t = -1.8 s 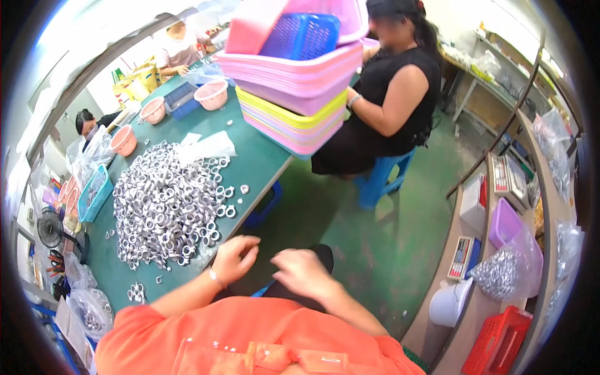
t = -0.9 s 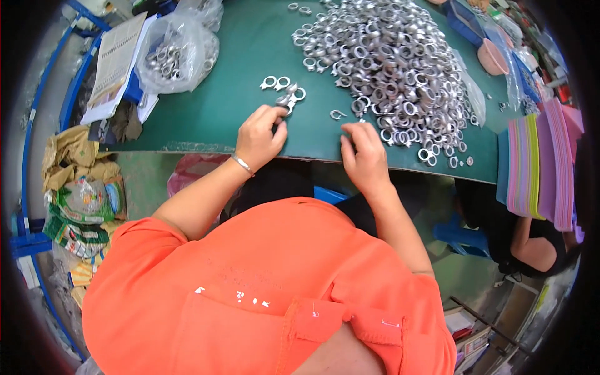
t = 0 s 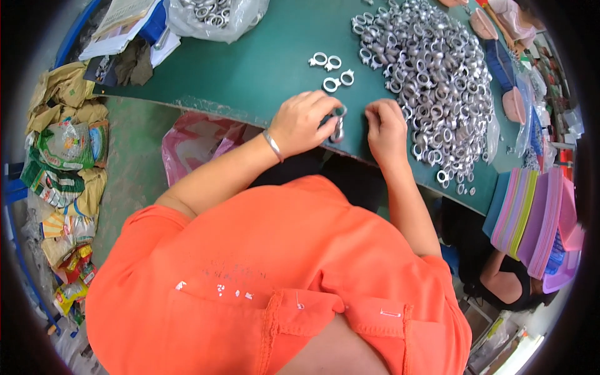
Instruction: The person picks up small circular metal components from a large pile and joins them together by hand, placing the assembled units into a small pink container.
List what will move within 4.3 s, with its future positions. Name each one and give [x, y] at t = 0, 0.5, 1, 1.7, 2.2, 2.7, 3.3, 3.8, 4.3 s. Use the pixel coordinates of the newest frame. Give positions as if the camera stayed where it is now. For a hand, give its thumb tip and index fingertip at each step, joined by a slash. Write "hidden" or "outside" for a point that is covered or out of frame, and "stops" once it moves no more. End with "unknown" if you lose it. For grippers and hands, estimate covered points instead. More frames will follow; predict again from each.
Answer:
silver metal ring: [338, 111] [338, 109] [346, 127] [297, 101] [305, 96] [344, 101] [352, 107] [349, 94] [321, 77]
silver metal ring: [337, 133] [348, 128] [365, 137] [303, 104] [325, 103] [353, 100] [360, 104] [363, 96] hidden
left hand: [332, 116]/[336, 108] [331, 117]/[336, 112] [339, 124]/[339, 126] [296, 114]/[292, 110] [298, 93]/[307, 86] [341, 97]/[342, 95] [346, 101]/[360, 87] [337, 81]/[345, 86] [308, 64]/[328, 70]
right hand: [370, 113]/[372, 108] [345, 139]/[350, 129] [371, 140]/[368, 135] [309, 112]/[309, 116] [327, 119]/[334, 107] [349, 116]/[354, 109] [362, 102]/[352, 94] [352, 108]/[379, 78] [375, 89]/[372, 86]

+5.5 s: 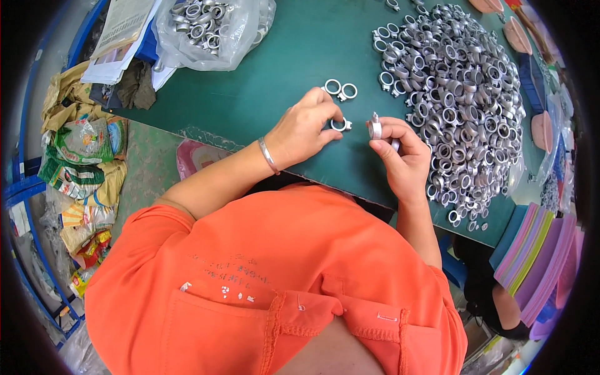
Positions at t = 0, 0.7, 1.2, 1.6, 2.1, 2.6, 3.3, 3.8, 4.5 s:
silver metal ring: hidden [324, 124] [320, 123] [317, 122] [311, 124] [314, 146] [308, 117] hidden hidden
silver metal ring: [395, 144] [393, 158] [400, 157] [396, 147] [389, 131] [388, 146] [387, 167] [400, 172] hidden
silver metal ring: [376, 128] [366, 137] [398, 134] hidden hidden hidden hidden hidden hidden
silver metal ring: [332, 87] [332, 87] [332, 87] [332, 87] [332, 87] [332, 87] [332, 87] [332, 96] [324, 110]
silver metal ring: [349, 91] [349, 91] [349, 91] [348, 91] [358, 109] [358, 109] [381, 134] [395, 137] [366, 121]
left hand: [340, 130]/[340, 118] [353, 123]/[356, 128] [334, 127]/[342, 107] [340, 139]/[351, 113] [335, 130]/[351, 108] [330, 116]/[345, 124] [334, 120]/[333, 115] [319, 99]/[341, 89] [321, 110]/[321, 101]
right hand: [371, 142]/[377, 135] [366, 150]/[384, 137] [393, 137]/[395, 118] [366, 108]/[358, 94] [369, 125]/[367, 113] [350, 147]/[348, 137] [396, 140]/[367, 127] [414, 144]/[390, 137] [380, 119]/[382, 115]

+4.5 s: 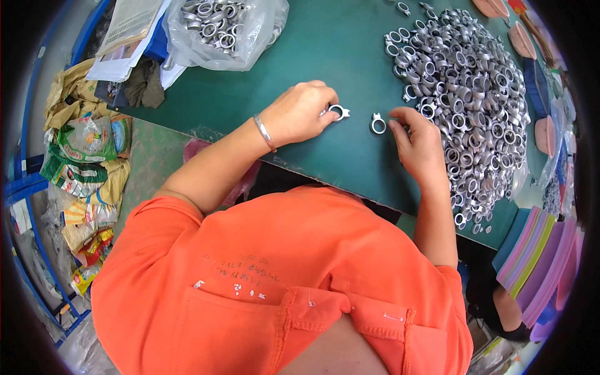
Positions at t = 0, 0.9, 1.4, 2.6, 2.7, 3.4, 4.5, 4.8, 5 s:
silver metal ring: hidden [383, 170] [391, 180] hidden hidden hidden hidden hidden hidden
silver metal ring: [337, 112] [363, 137] [366, 141] hidden hidden hidden hidden hidden hidden
silver metal ring: [378, 125] [381, 138] [396, 147] hidden hidden hidden hidden hidden hidden
silver metal ring: hidden hidden hidden [363, 136] [368, 139] [386, 153] [351, 119] [358, 121] [356, 127]
silver metal ring: hidden hidden hidden hidden hidden hidden [390, 129] [400, 141] [404, 147]
left hand: [334, 113]/[334, 104] [351, 123]/[366, 130] [354, 124]/[374, 130] [226, 160]/[227, 158] [233, 163]/[232, 159] [381, 160]/[383, 149] [370, 127]/[370, 118] [367, 124]/[371, 110] [361, 124]/[365, 106]
right hand: [391, 124]/[393, 119] [383, 146]/[377, 135] [408, 143]/[384, 137] [365, 150]/[381, 131] [368, 153]/[386, 131] [385, 151]/[376, 135] [394, 139]/[402, 121] [404, 140]/[393, 125] [403, 139]/[398, 135]

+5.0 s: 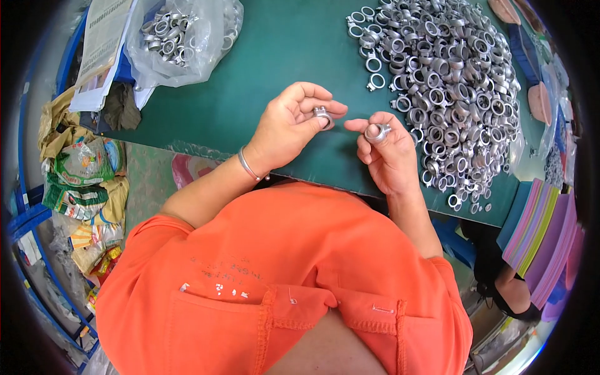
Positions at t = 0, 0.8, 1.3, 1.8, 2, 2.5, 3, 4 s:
silver metal ring: [322, 118] [327, 129] [346, 66] [334, 76] [328, 80] [313, 93] hidden hidden
silver metal ring: [373, 65] [373, 65] [373, 65] [343, 86] [336, 88] [336, 96] [344, 110] hidden
silver metal ring: [377, 82] [377, 82] [375, 85] [371, 111] [360, 109] [365, 102] [383, 114] hidden
left hand: [327, 114]/[330, 95] [324, 123]/[332, 104] [362, 71]/[357, 67] [341, 96]/[338, 86] [338, 98]/[334, 78] [335, 108]/[340, 83] [332, 112]/[354, 104] [335, 91]/[335, 83]
right hand: [375, 124]/[370, 120] [382, 143]/[385, 123] [381, 97]/[381, 97] [377, 122]/[381, 104] [369, 122]/[376, 100] [364, 118]/[368, 96] [400, 117]/[364, 112] [359, 103]/[369, 98]

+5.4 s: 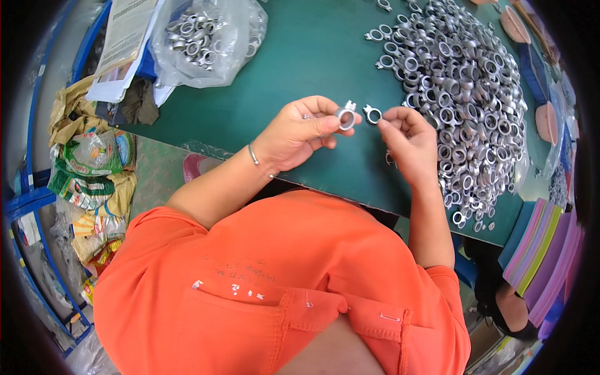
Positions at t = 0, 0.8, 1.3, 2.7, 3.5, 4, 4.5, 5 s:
silver metal ring: [346, 117] [349, 126] [348, 142] hidden hidden hidden hidden hidden
silver metal ring: [373, 115] [382, 141] [398, 156] hidden hidden hidden hidden hidden
silver metal ring: hidden hidden hidden hidden [391, 113] [373, 129] [375, 143] [361, 139]
left hand: [334, 117]/[344, 113] [330, 126]/[349, 109] [336, 136]/[354, 130] [209, 169]/[213, 169] [352, 136]/[362, 110] [357, 144]/[353, 131] [361, 149]/[360, 139] [343, 135]/[350, 127]
right hand: [384, 124]/[388, 119] [370, 154]/[386, 128] [403, 168]/[387, 136] [355, 62]/[370, 50] [389, 112]/[395, 100] [381, 129]/[394, 118] [386, 140]/[379, 123] [372, 152]/[377, 131]

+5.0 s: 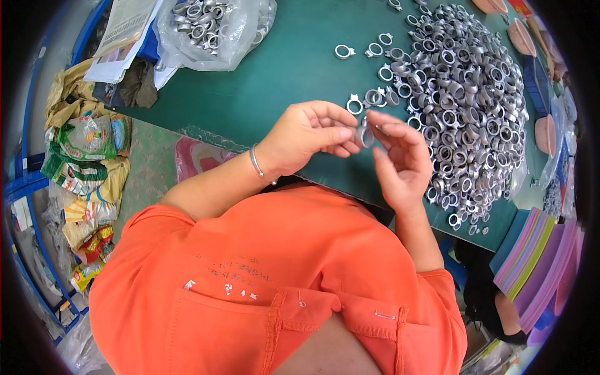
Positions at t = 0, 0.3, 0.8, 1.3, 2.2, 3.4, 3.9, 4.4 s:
silver metal ring: [366, 134] [349, 143] [349, 143] [349, 143] [349, 143] hidden hidden hidden
silver metal ring: hidden hidden [366, 128] [364, 138] [322, 138] [319, 123] [327, 109] [341, 130]
silver metal ring: hidden hidden hidden hidden hidden hidden [376, 115] [385, 140]
left hand: [348, 128]/[356, 121] [327, 114]/[331, 103] [345, 130]/[348, 126] [352, 153]/[356, 145] [329, 128]/[338, 124] [328, 122]/[337, 120] [354, 114]/[359, 106] [367, 140]/[365, 143]
right hand: [377, 147]/[384, 126] [366, 121]/[361, 109] [369, 141]/[373, 133] [362, 151]/[370, 125] [395, 163]/[404, 162] [394, 147]/[392, 135] [378, 128]/[380, 121] [396, 143]/[383, 132]

